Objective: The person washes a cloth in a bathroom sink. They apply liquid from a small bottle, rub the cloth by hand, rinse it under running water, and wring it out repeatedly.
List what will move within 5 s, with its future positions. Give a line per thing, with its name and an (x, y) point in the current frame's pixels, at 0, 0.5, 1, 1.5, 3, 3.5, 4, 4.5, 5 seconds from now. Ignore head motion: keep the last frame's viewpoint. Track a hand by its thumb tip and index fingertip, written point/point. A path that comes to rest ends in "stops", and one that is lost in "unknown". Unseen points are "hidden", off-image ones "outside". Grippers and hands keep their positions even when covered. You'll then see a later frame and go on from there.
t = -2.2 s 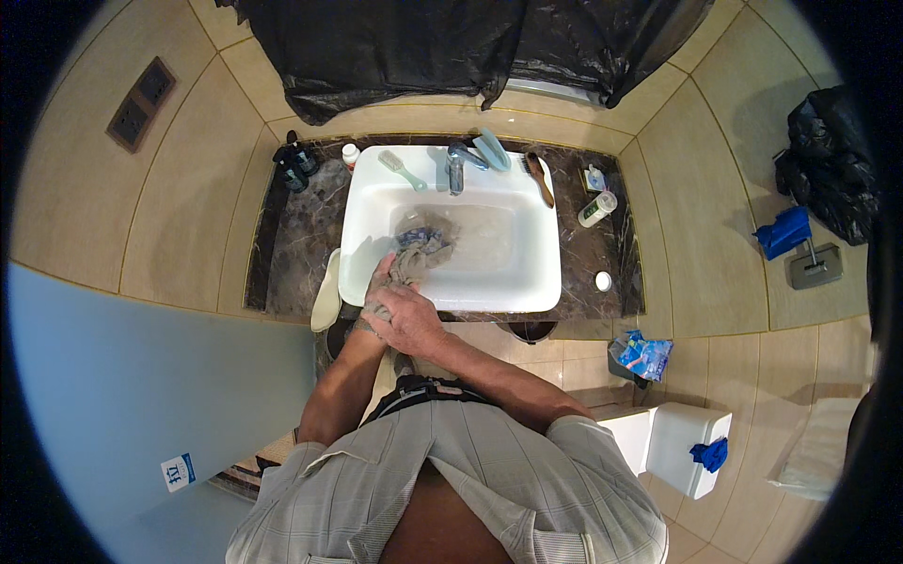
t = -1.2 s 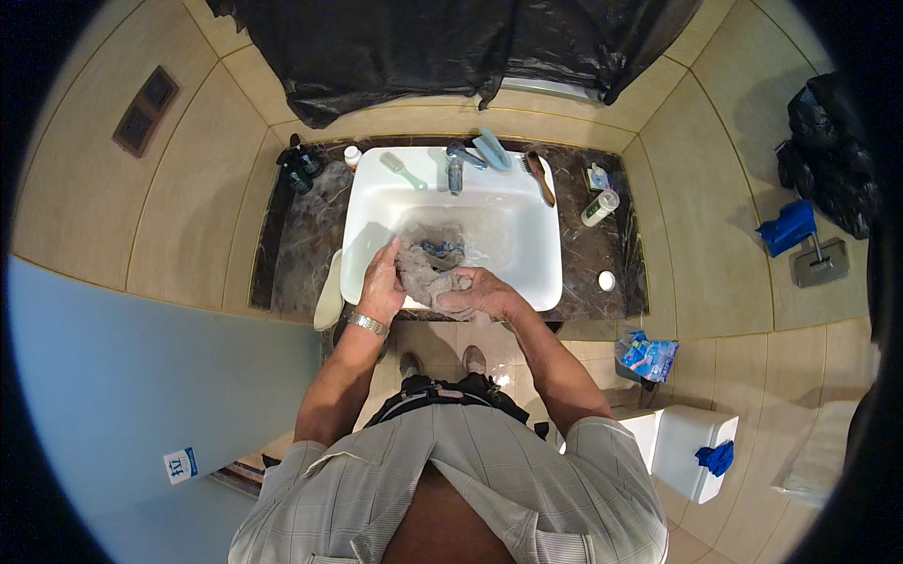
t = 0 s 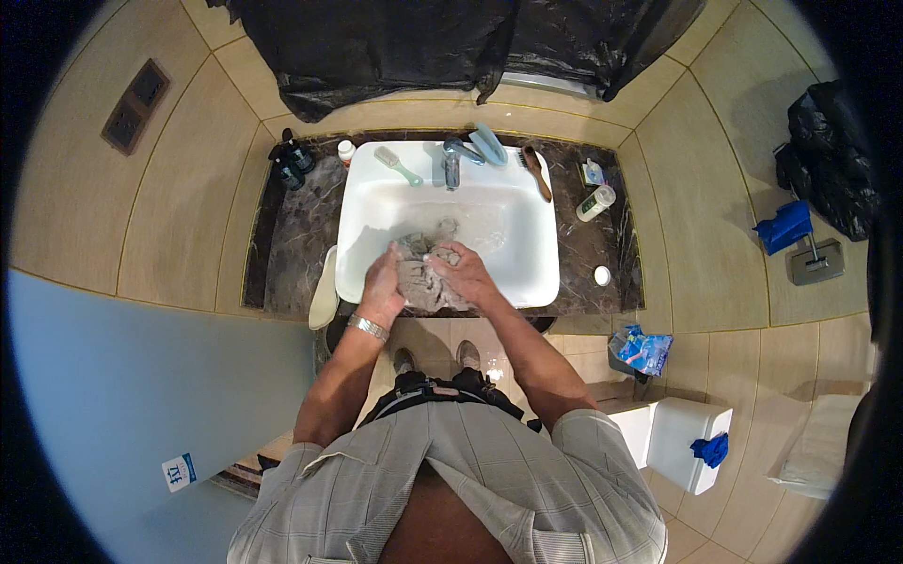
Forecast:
wet grey-beige cloth: (425, 275) (417, 268) (421, 269) (422, 266) (396, 287) (393, 269) (425, 264) (395, 272) (383, 269)
left hand: (396, 243)/(411, 243) (393, 258)/(408, 256) (401, 257)/(415, 260) (401, 226)/(411, 233) (383, 259)/(404, 257) (391, 251)/(400, 244) (392, 245)/(398, 244) (386, 261)/(403, 257) (405, 267)/(409, 258)
right hand: (427, 264)/(438, 247) (416, 288)/(421, 267) (410, 275)/(421, 264) (431, 251)/(442, 246) (402, 277)/(403, 272) (407, 252)/(417, 256) (446, 237)/(433, 239) (380, 291)/(394, 277) (380, 275)/(391, 267)

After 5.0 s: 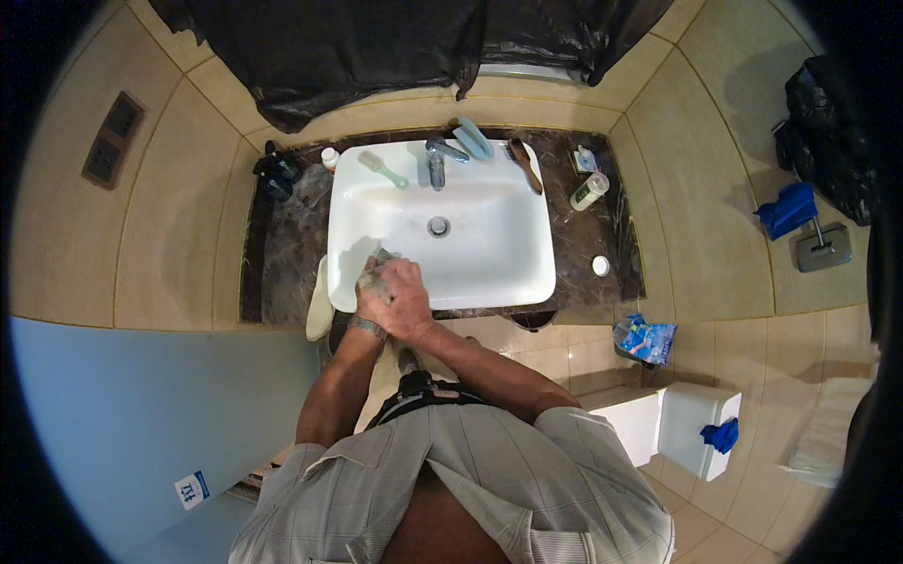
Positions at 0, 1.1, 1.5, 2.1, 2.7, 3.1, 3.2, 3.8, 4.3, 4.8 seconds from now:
wet grey-beige cloth: (378, 274) (412, 277) (410, 270) (419, 271) (414, 279) (415, 267) (416, 262) (426, 255) (429, 269) (436, 248)
left hand: (402, 269)/(406, 260) (399, 258)/(411, 253) (393, 250)/(407, 250) (383, 259)/(389, 265) (400, 264)/(414, 261) (395, 247)/(412, 245) (393, 240)/(408, 239) (394, 248)/(410, 249) (415, 243)/(424, 245) (413, 244)/(422, 247)
right hand: (374, 281)/(386, 272) (409, 252)/(408, 244) (413, 232)/(421, 247) (423, 258)/(428, 245) (410, 254)/(419, 250) (415, 240)/(424, 237) (422, 238)/(429, 233) (422, 241)/(421, 242) (428, 258)/(435, 262) (456, 225)/(463, 230)

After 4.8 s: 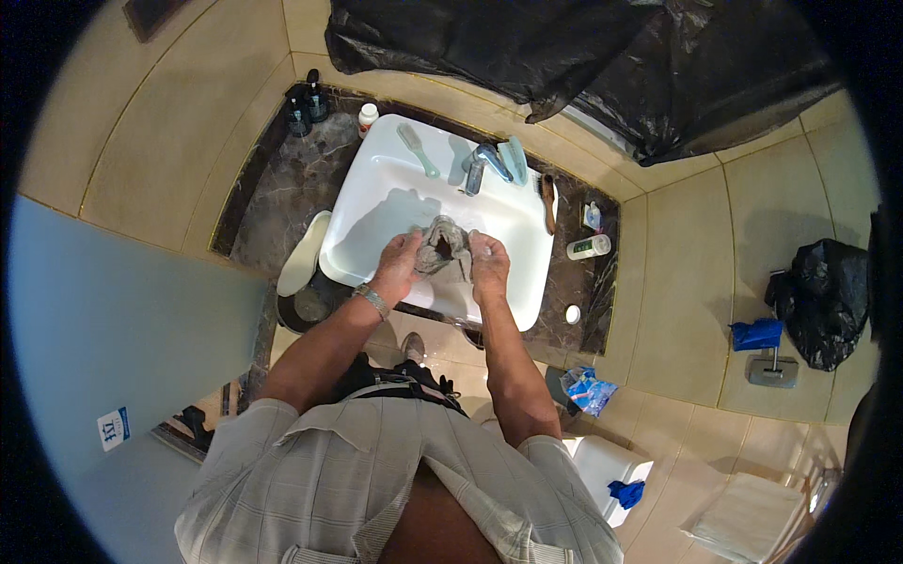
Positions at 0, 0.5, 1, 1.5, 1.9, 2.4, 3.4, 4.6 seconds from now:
wet grey-beige cloth: (443, 250) (431, 278) (429, 255) (447, 248) (431, 270) (432, 270) (441, 264) (428, 266)
left hand: (423, 237)/(428, 242) (426, 256)/(441, 254) (423, 248)/(436, 246) (431, 227)/(444, 222) (418, 239)/(444, 245) (435, 260)/(441, 252) (435, 274)/(439, 258) (451, 242)/(448, 242)
right hand: (473, 236)/(475, 242) (399, 296)/(415, 301) (422, 269)/(432, 277) (476, 256)/(456, 256) (420, 292)/(427, 285) (429, 270)/(441, 272) (414, 278)/(423, 273) (464, 221)/(447, 224)

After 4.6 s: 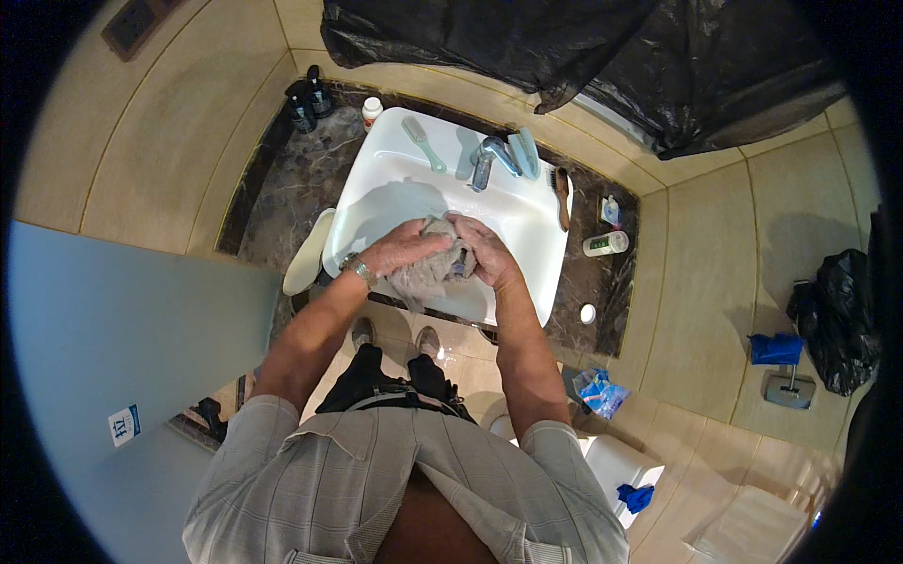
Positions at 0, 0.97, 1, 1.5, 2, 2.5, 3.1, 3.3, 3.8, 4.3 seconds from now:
wet grey-beige cloth: (430, 264) (424, 254) (417, 251) (436, 238) (423, 224) (445, 239) (455, 240) (450, 233) (437, 233) (423, 235)
left hand: (452, 240)/(450, 239) (421, 246)/(431, 237) (418, 245)/(425, 234) (424, 216)/(439, 218) (414, 203)/(433, 208) (425, 217)/(441, 216) (437, 204)/(455, 208) (431, 204)/(453, 206) (427, 221)/(446, 219) (445, 248)/(444, 225)
right hand: (466, 217)/(451, 219) (426, 234)/(436, 237) (424, 229)/(434, 233) (454, 216)/(459, 223) (433, 234)/(435, 229) (455, 222)/(460, 232) (474, 232)/(460, 235) (474, 244)/(462, 242) (406, 258)/(409, 253) (424, 237)/(432, 233)

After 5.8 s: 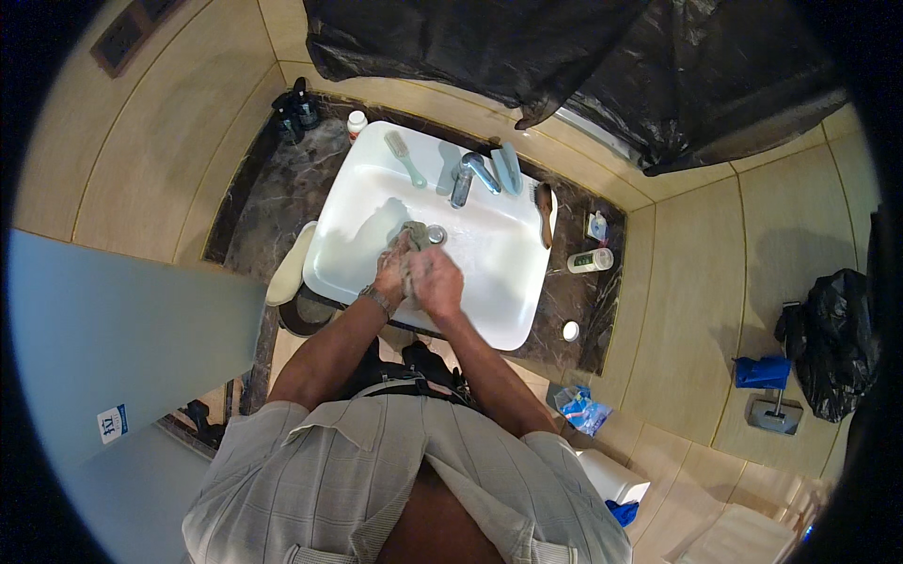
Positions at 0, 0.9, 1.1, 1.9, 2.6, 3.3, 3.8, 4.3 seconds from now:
wet grey-beige cloth: (412, 251) (428, 261) (419, 249) (434, 253) (441, 262) (434, 270) (452, 268) (451, 266)
small open bottle with green label: (590, 261) (590, 261) (590, 261) (590, 261) (590, 261) (595, 268) (568, 263) (490, 263)
left hand: (424, 264)/(427, 245) (417, 232)/(435, 235) (427, 257)/(434, 240) (423, 235)/(439, 228) (409, 226)/(441, 227) (398, 239)/(425, 238) (438, 259)/(451, 248) (441, 273)/(456, 247)
right hand: (415, 259)/(423, 257) (428, 267)/(434, 257) (407, 272)/(414, 264) (459, 242)/(461, 244) (528, 275)/(534, 276) (581, 261)/(596, 262) (544, 275)/(566, 259) (475, 288)/(503, 251)

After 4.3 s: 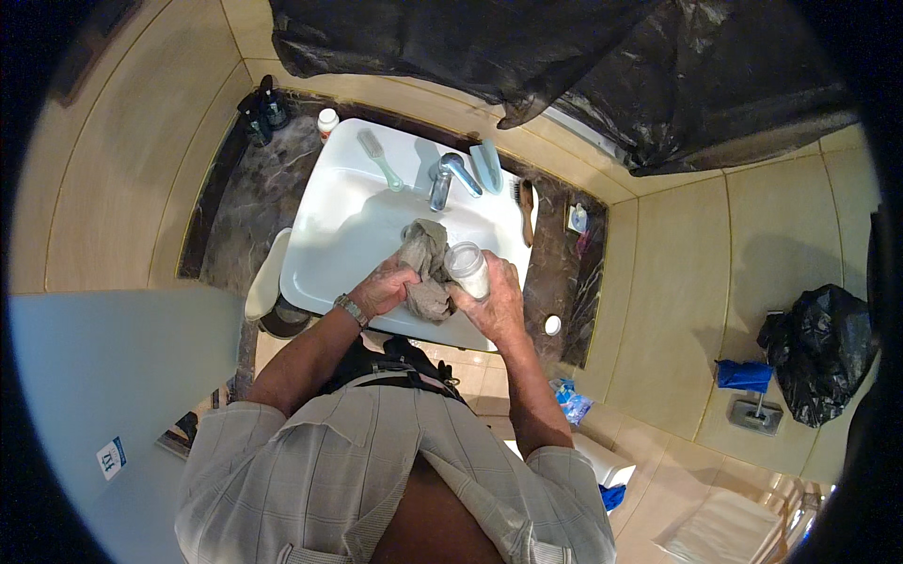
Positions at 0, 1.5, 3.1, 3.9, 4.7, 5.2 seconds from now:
wet grey-beige cloth: (426, 269) (420, 265) (415, 263) (409, 269) (425, 270) (406, 263)
small open bottle with green label: (468, 271) (452, 276) (452, 299) (572, 287) (580, 269) (580, 269)
left hand: (417, 278)/(430, 249) (412, 276)/(425, 242) (398, 262)/(419, 245) (383, 269)/(398, 246) (403, 269)/(421, 250) (379, 254)/(397, 231)
right hand: (453, 294)/(480, 254) (446, 300)/(469, 257) (447, 321)/(465, 280) (563, 276)/(579, 280) (459, 264)/(465, 247) (430, 276)/(428, 256)

